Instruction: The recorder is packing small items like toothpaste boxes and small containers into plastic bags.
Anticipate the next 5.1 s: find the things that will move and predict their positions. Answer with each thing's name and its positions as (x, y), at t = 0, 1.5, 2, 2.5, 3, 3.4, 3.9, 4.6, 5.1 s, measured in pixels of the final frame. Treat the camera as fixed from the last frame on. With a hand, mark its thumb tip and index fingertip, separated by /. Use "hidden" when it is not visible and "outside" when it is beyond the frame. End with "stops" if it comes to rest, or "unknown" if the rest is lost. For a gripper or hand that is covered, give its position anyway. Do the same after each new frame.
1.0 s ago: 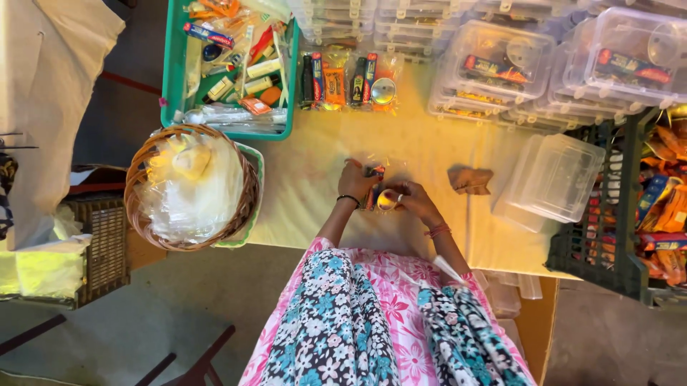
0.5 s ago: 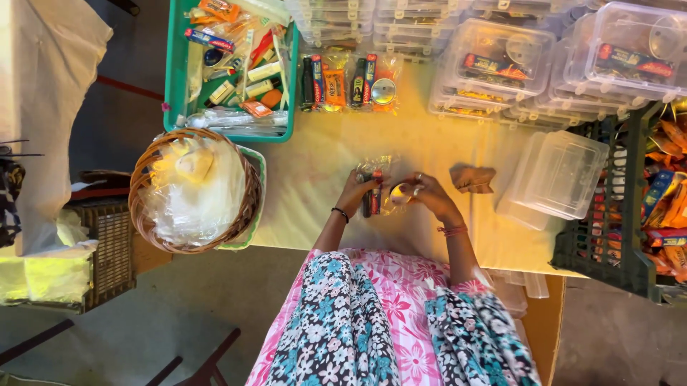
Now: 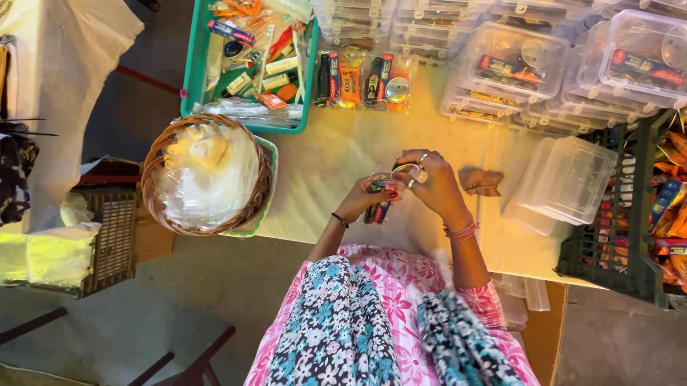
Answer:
clear plastic bag with toothpaste box and dark bottle: (379, 202) (369, 209) (367, 208) (373, 205) (376, 203) (382, 195) (384, 190) (388, 186) (389, 181)
small round shiny tin: (406, 173) (404, 186) (397, 203) (393, 205) (388, 214) (392, 206) (397, 196) (401, 191) (400, 189)
left hand: (391, 192)/(396, 178) (385, 193)/(392, 187) (386, 195)/(392, 191) (383, 198)/(390, 184) (387, 194)/(393, 184) (380, 189)/(390, 182) (380, 191)/(379, 174) (369, 175)/(365, 165) (367, 172)/(369, 167)
right hand: (401, 174)/(406, 159) (399, 192)/(392, 175) (398, 194)/(394, 187) (399, 192)/(399, 186) (402, 204)/(400, 195) (401, 193)/(407, 160) (406, 185)/(408, 178) (415, 183)/(415, 173) (421, 176)/(420, 172)

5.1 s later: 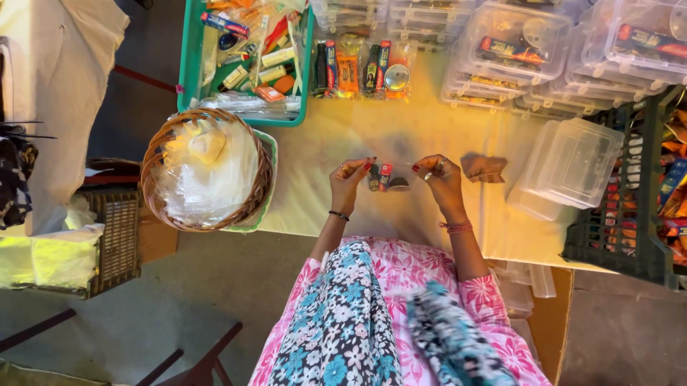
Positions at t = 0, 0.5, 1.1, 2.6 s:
clear plastic bag with toothpaste box and dark bottle: (388, 176) (386, 175) (386, 173) (380, 193)
small round shiny tin: (398, 183) (397, 183) (397, 178) (393, 205)
right hand: (420, 170)/(419, 166) (419, 171)/(419, 167) (420, 169)/(416, 165) (407, 178)/(402, 173)

